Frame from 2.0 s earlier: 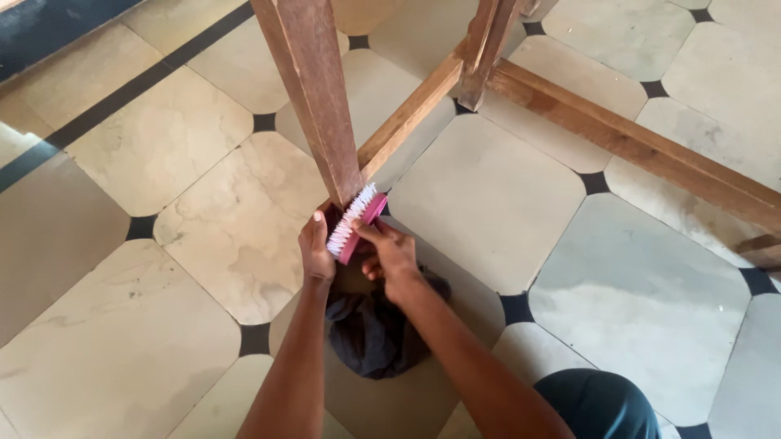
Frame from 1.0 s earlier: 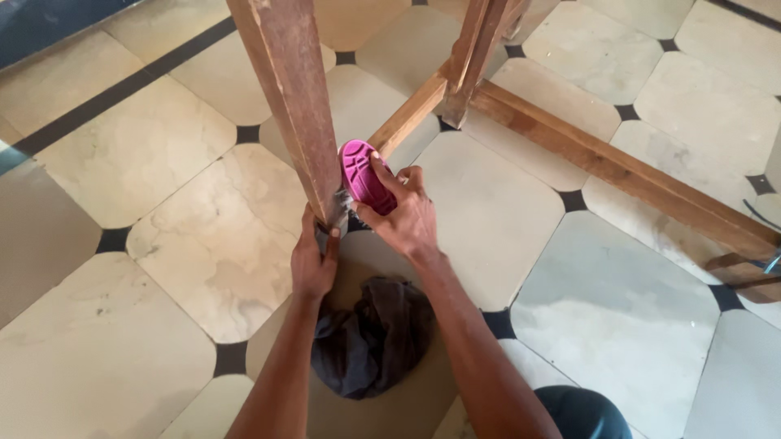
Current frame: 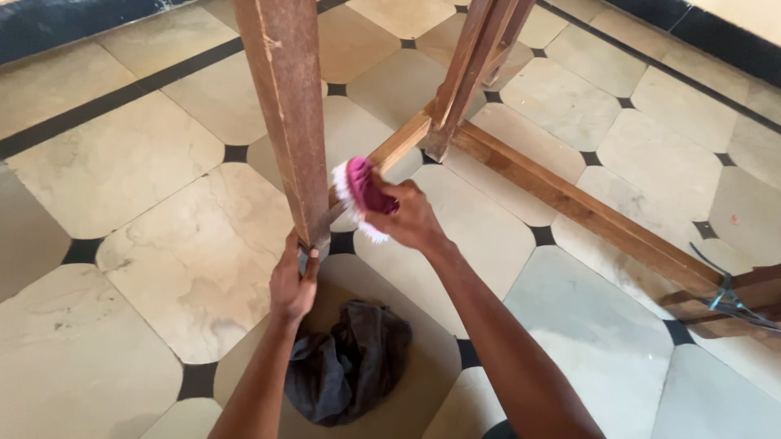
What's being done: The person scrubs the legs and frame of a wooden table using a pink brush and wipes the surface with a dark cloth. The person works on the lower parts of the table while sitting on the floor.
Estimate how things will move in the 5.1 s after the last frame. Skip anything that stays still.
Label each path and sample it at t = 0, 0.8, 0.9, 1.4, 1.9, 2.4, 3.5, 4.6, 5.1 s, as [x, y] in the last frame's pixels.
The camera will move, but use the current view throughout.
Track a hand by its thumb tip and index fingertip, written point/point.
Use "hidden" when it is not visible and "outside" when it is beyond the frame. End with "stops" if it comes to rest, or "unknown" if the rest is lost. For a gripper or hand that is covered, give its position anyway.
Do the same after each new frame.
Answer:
pink scrub brush with white bristles: [362, 196] [425, 151] [425, 153] [423, 148] [354, 218] [359, 213] [337, 225] [338, 240] [313, 267]
left hand: [314, 247]/[299, 223] [311, 240]/[306, 224] [313, 240]/[305, 222] [314, 241]/[304, 224] [302, 241]/[304, 225] [300, 248]/[303, 224] [299, 263]/[302, 229] [292, 303]/[272, 268] [319, 290]/[276, 254]
right hand: [367, 215]/[378, 177] [424, 154]/[431, 148] [425, 154]/[434, 148] [417, 150]/[428, 146] [349, 223]/[369, 206] [360, 243]/[370, 195] [326, 230]/[357, 214] [317, 267]/[356, 225] [341, 328]/[347, 284]

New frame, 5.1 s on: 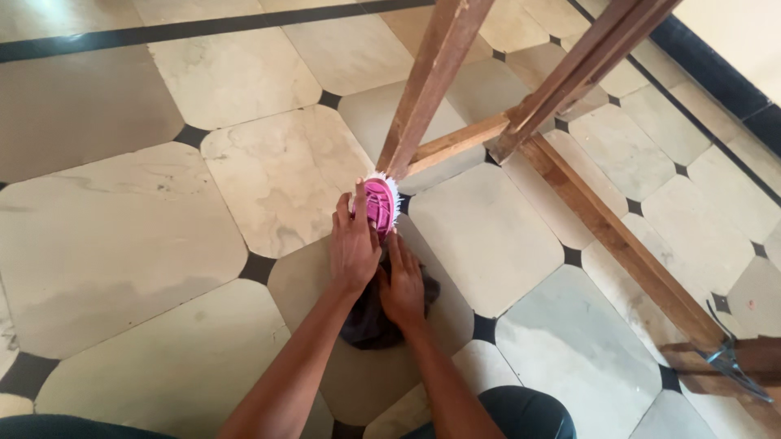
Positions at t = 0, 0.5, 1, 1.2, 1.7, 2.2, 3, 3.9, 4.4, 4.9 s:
pink scrub brush with white bristles: [378, 205] [366, 198] [381, 157] [373, 195] [390, 144] [391, 127] outside outside [406, 73] [366, 179]
left hand: [375, 225]/[354, 184] [365, 187]/[343, 174] [382, 175]/[355, 138] [381, 193]/[358, 169] [394, 166]/[372, 127] [401, 126]/[378, 71] outside outside [414, 109]/[401, 29] [371, 186]/[355, 157]
right hand: [380, 264]/[397, 230] [400, 264]/[408, 229] [398, 263]/[403, 235] [397, 261]/[401, 234] [414, 238]/[426, 215] outside [467, 10]/[452, 8] [464, 23]/[453, 24] [474, 11]/[460, 14] outside/[472, 3]

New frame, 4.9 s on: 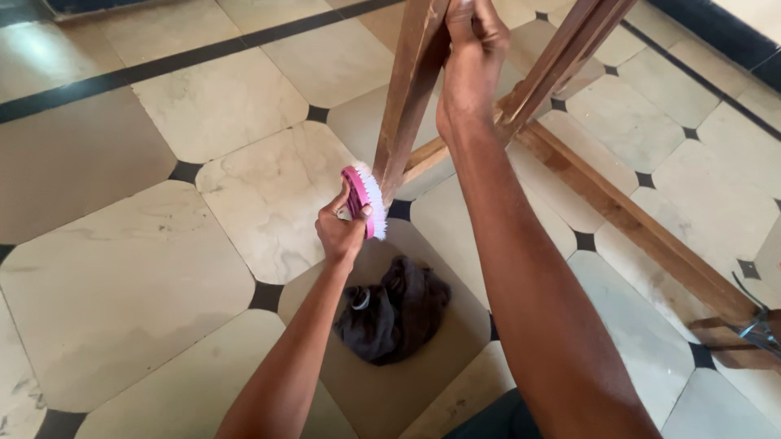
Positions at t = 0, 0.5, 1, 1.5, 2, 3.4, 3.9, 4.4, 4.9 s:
pink scrub brush with white bristles: [365, 201] [383, 214] [394, 236] [393, 231] [379, 230] [389, 238] [402, 235] [369, 238] [409, 210]
left hand: [371, 208]/[350, 181] [385, 223]/[355, 191] [360, 247]/[368, 221] [337, 234]/[331, 208] [331, 230]/[335, 214] [338, 234]/[339, 224] [336, 236]/[338, 223] [336, 237]/[317, 211] [342, 238]/[329, 213]
right hand: outside/[440, 8] [422, 57]/[429, 62] [433, 232]/[399, 225] [384, 232]/[410, 206] [369, 246]/[389, 207] [384, 223]/[394, 220] [397, 225]/[405, 214] [360, 258]/[366, 231] [411, 216]/[421, 201]

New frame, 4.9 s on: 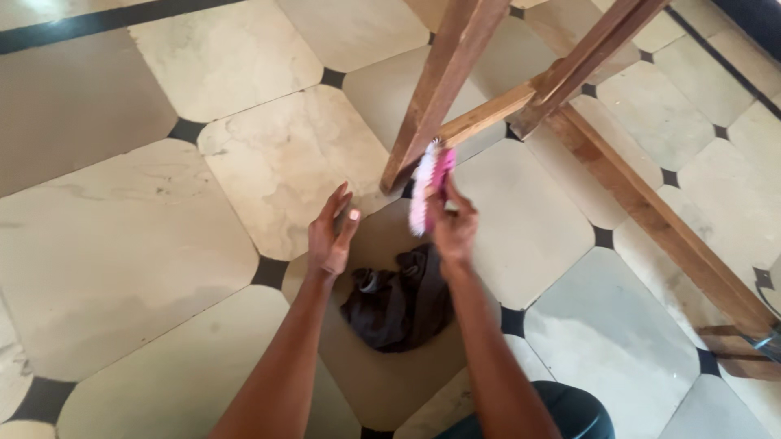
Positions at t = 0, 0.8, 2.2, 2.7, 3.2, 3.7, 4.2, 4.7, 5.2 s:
pink scrub brush with white bristles: [431, 187] [421, 200] [436, 197] [415, 203] [422, 188] [437, 184] [411, 204] stops
right hand: [434, 194]/[445, 178] [418, 203]/[432, 187] [448, 194]/[458, 181] [426, 204]/[433, 186] [421, 204]/[438, 184] [425, 197]/[443, 171] [406, 210]/[430, 189] stops

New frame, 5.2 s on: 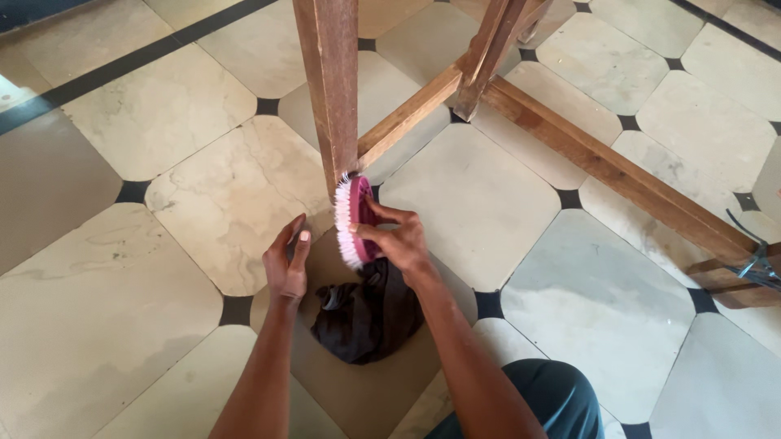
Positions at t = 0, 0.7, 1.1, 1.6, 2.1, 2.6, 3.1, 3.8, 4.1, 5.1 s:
pink scrub brush with white bristles: [355, 221] [342, 240] [349, 243] [366, 220] [329, 236] [304, 213] [323, 168] [331, 178] [334, 197] [301, 54]
left hand: [306, 232]/[300, 218] [305, 232]/[301, 217] [303, 232]/[298, 215] [296, 226]/[304, 213] [290, 227]/[314, 209] [304, 211]/[279, 199] [315, 173]/[305, 168] [328, 187]/[309, 171] [333, 196]/[315, 179] unknown
right hand: [356, 228]/[373, 197] [348, 231]/[356, 215] [351, 230]/[354, 223] [392, 206]/[374, 209] [375, 231]/[347, 232] [368, 249]/[364, 247] [363, 256]/[361, 250] [381, 245]/[392, 217] [382, 254]/[397, 223] [404, 250]/[393, 233]

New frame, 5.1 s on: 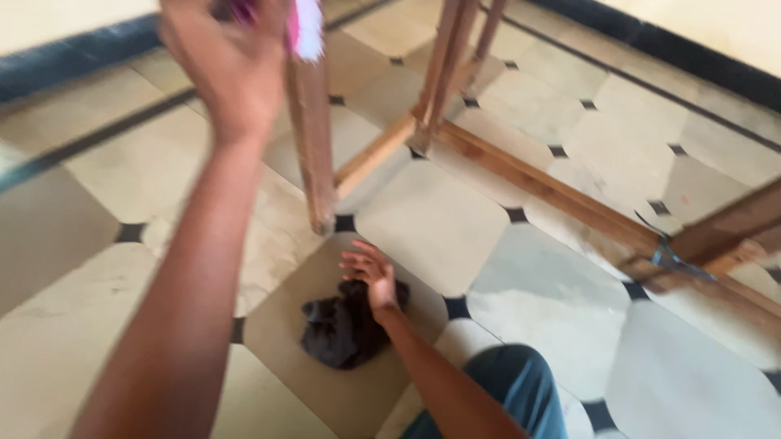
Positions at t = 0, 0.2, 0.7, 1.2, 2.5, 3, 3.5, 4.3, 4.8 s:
pink scrub brush with white bristles: [267, 93] [252, 45] outside outside outside outside outside outside [269, 60]
right hand: [365, 251]/[356, 239] [376, 141]/[365, 128] outside outside [334, 66]/[375, 36] [328, 74]/[369, 50] [300, 66]/[345, 43] [307, 178]/[328, 143] [309, 182]/[322, 143]

